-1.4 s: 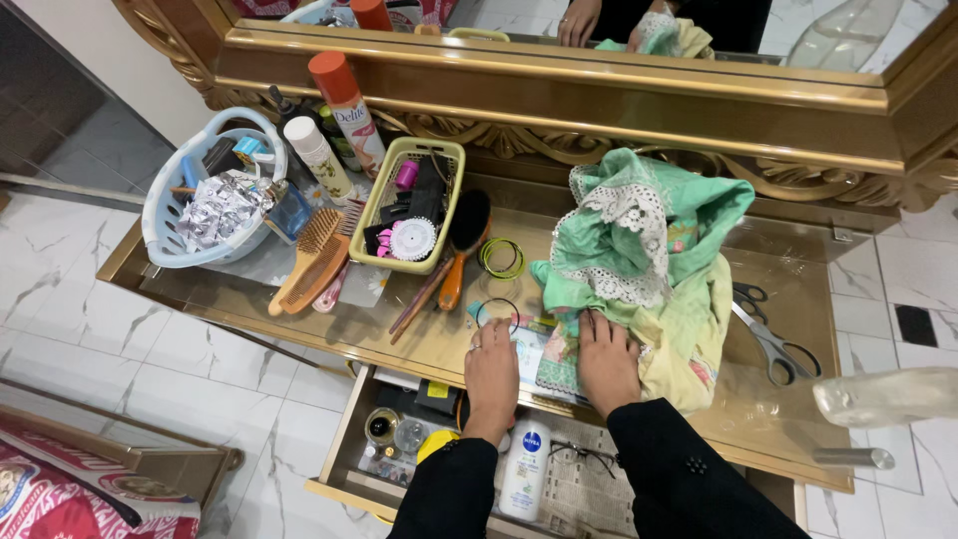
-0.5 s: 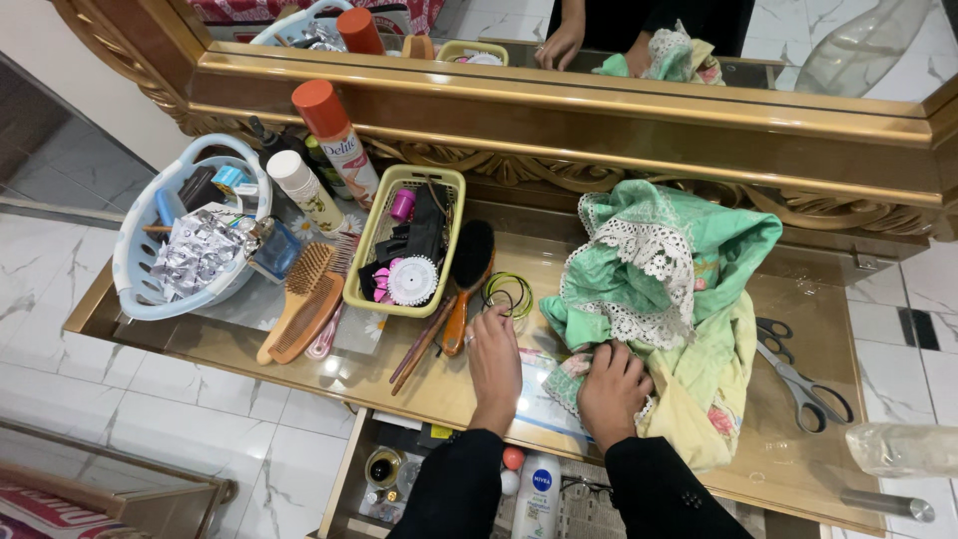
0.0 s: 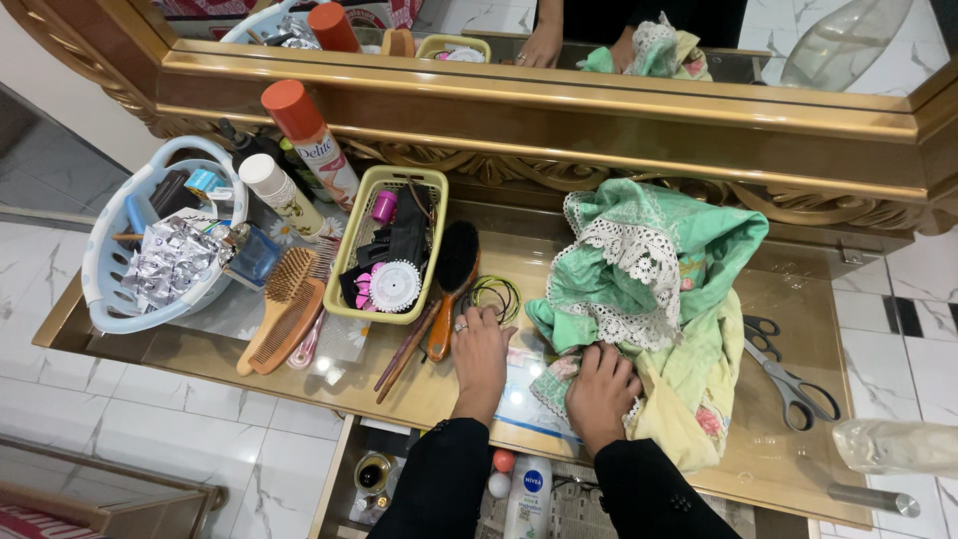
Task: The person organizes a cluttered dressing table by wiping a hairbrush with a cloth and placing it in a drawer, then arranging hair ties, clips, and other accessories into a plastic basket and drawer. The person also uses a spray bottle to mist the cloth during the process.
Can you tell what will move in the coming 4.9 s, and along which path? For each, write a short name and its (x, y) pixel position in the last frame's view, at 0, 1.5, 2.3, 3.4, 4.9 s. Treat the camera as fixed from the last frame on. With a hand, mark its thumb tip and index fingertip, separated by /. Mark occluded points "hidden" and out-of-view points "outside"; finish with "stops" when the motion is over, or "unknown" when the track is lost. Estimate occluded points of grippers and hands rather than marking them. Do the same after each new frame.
green and black bangles: (493, 298) (514, 364) (530, 413) (557, 387) (544, 382)
green and yellow lace-trimmed cloth: (653, 307) (653, 320) (658, 326) (651, 314) (648, 311)
left hand: (509, 331)/(492, 316) (522, 383)/(531, 377) (534, 427)/(544, 429) (553, 424)/(565, 429) (534, 422)/(548, 420)
right hand: (583, 373)/(591, 351) (576, 405)/(550, 364) (556, 424)/(544, 392) (560, 403)/(554, 407) (555, 409)/(546, 410)

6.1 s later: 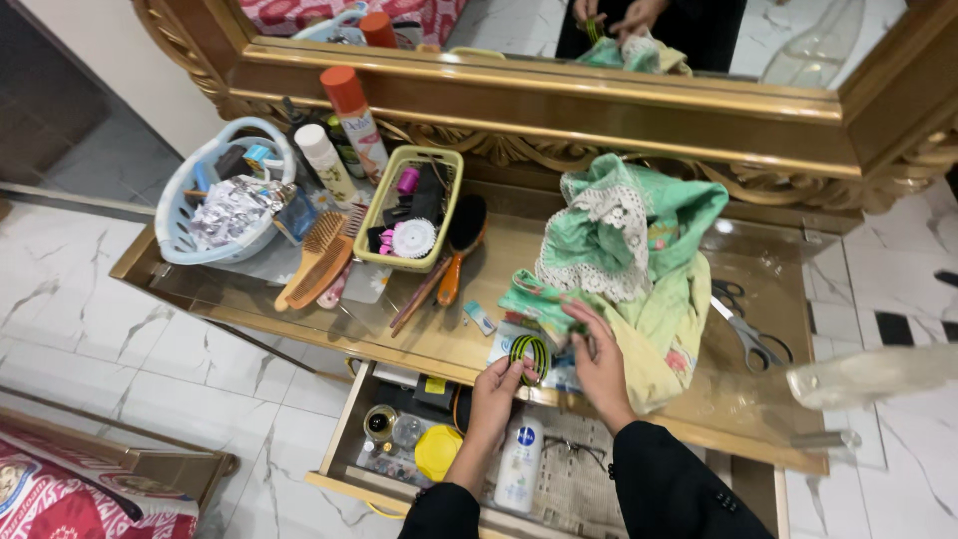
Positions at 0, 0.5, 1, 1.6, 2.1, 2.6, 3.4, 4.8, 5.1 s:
green and black bangles: (528, 358) (547, 433) (564, 493) (567, 502) (562, 488) (558, 479) stops
green and yellow lace-trimmed cloth: (626, 273) (614, 326) stops
left hand: (518, 364)/(532, 364) (528, 432)/(540, 437) (549, 491)/(552, 481) (552, 509)/(542, 476) (559, 509)/(545, 475) (566, 511)/(557, 474) (568, 514)/(555, 470) (534, 515)/(535, 486) (525, 500)/(525, 473)
right hand: (574, 336)/(565, 309) (564, 430)/(558, 410) (573, 492)/(572, 482) (580, 497)/(577, 490) (574, 483)/(577, 477) (573, 477)/(576, 467) (579, 481)/(582, 471) (585, 517)/(587, 495) (581, 511)/(585, 488)

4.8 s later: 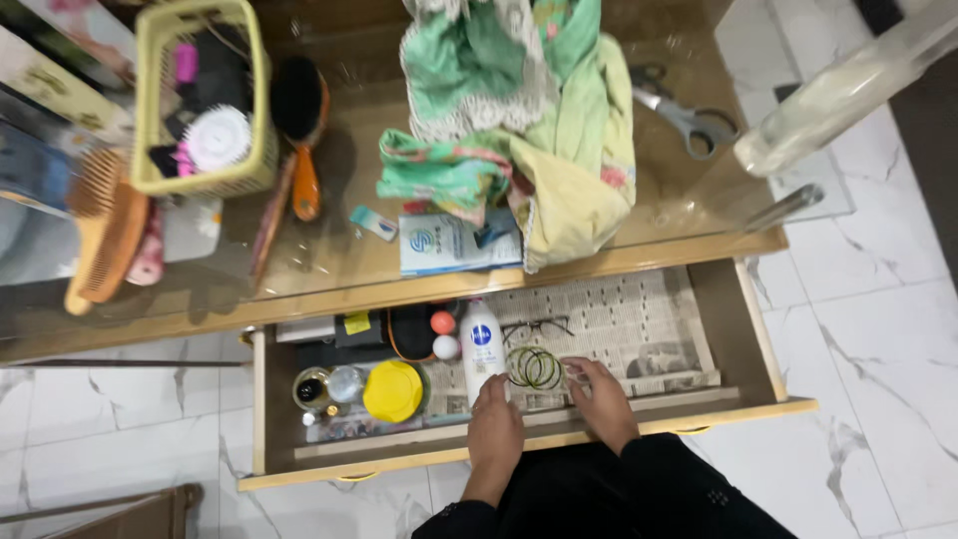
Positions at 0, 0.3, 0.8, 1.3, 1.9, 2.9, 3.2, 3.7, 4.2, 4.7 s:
green and yellow lace-trimmed cloth: (516, 120) (516, 120) (516, 120) (503, 71) (490, 72) (489, 66) (482, 51) (492, 56) (485, 66) (500, 64)
wooden hairbrush with black bristles: (301, 127) (301, 127) (301, 127) (301, 127) (300, 106) (371, 144) (389, 140) (424, 131) (447, 134) (454, 128)
left hand: (512, 404)/(504, 374) (491, 398)/(481, 368) (462, 324)/(447, 282) (419, 239)/(404, 217) (311, 173)/(277, 154) (347, 175)/(369, 192) (327, 166)/(367, 185) (348, 162)/(389, 203) (385, 161)/(408, 173) (389, 179)/(412, 208)
right hand: (568, 382)/(563, 358) (558, 383)/(555, 355) (502, 287)/(491, 237) (453, 191)/(482, 161) (415, 265)/(368, 167) (481, 42)/(481, 33) (376, 96)/(402, 64) outside (384, 85)/(424, 33) outside/(440, 27)

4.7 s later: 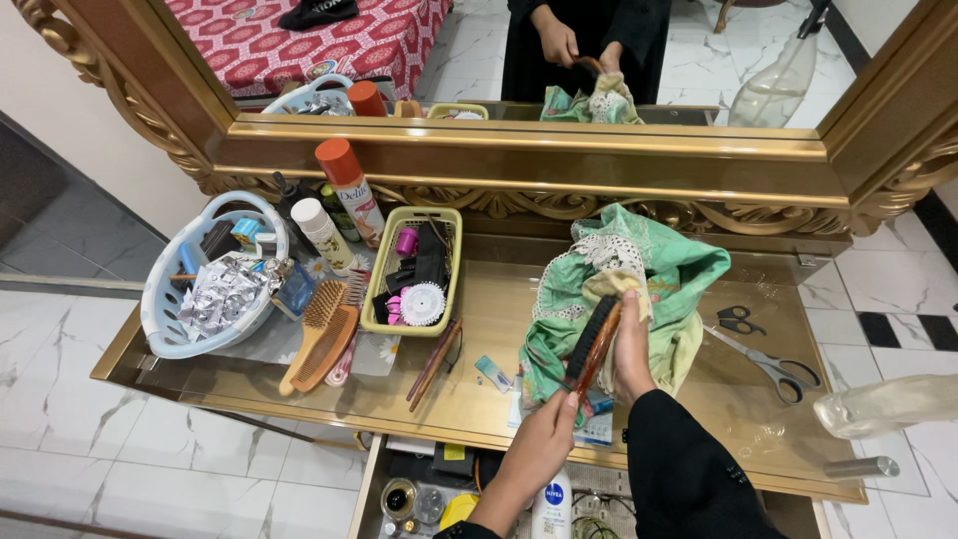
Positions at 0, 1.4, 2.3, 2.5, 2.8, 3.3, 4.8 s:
green and yellow lace-trimmed cloth: (629, 307) (624, 314) (628, 317) (618, 318) (619, 314) (615, 315) (617, 338)
wooden hairbrush with black bristles: (593, 347) (526, 315) (501, 330) (518, 339) (533, 376) (524, 369) (531, 381)
left hand: (572, 398)/(575, 415) (559, 345)/(526, 343) (462, 323)/(515, 325) (509, 337)/(520, 327) (513, 351)/(527, 347) (501, 346)/(526, 338) (512, 382)/(545, 381)
right hand: (633, 290)/(606, 295) (554, 364)/(563, 347) (578, 372)/(587, 346) (525, 371)/(527, 331) (538, 343)/(545, 312) (531, 366)/(553, 330) (552, 445)/(565, 411)

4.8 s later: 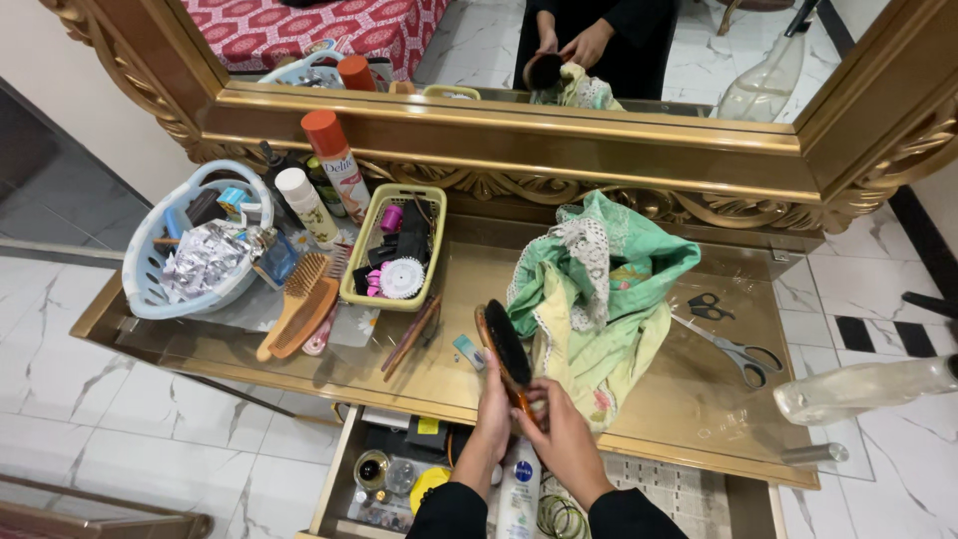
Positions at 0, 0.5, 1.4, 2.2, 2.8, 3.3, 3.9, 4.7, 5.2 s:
wooden hairbrush with black bristles: (506, 356) (533, 394) outside (637, 512) (678, 495) (698, 493) (710, 492) (707, 508) (707, 508)
left hand: (485, 353)/(519, 357) (529, 414)/(509, 388) outside (648, 505)/(636, 496) (682, 498)/(669, 487) (702, 501)/(689, 489) (698, 512)/(692, 491) (638, 508)/(636, 487) (577, 448)/(559, 419)
right hand: (519, 413)/(534, 383) (546, 457)/(565, 410) outside outside/(663, 520) (694, 538)/(720, 500) outside/(724, 499) (728, 537)/(736, 516) (677, 519)/(669, 481) (622, 465)/(619, 423)

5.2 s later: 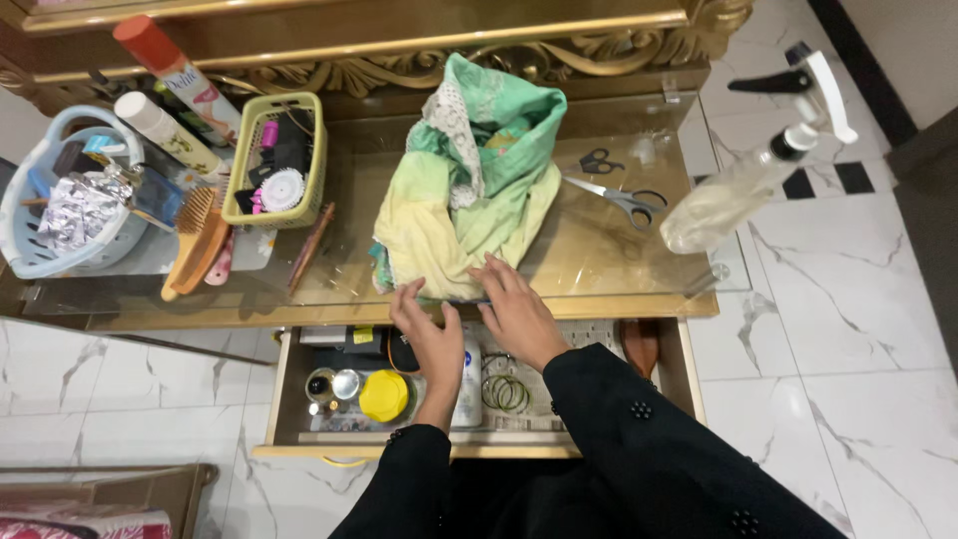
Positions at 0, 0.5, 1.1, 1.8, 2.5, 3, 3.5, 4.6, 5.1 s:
green and yellow lace-trimmed cloth: (467, 180) (465, 181) (440, 176) (435, 179) (454, 187) (459, 190) (454, 187) stops
slim brown wooden comb: (311, 247) (311, 247) (291, 240) (350, 249) (419, 258) (389, 229) (421, 243) (428, 274) (428, 276)
left hand: (446, 304)/(420, 279) (412, 281)/(408, 257) (285, 267)/(257, 254) (348, 279)/(352, 269) (392, 265)/(399, 262) (367, 249)/(382, 248) (400, 240)/(406, 259) (381, 193)/(399, 189) (374, 181)/(382, 193)
right hand: (483, 308)/(474, 269) (393, 271)/(444, 230) (342, 248)/(362, 230) (338, 218)/(350, 216) (421, 178)/(419, 201) (452, 184)/(431, 201) (422, 183)/(427, 235) (383, 204)/(397, 229) (388, 199)/(393, 208)

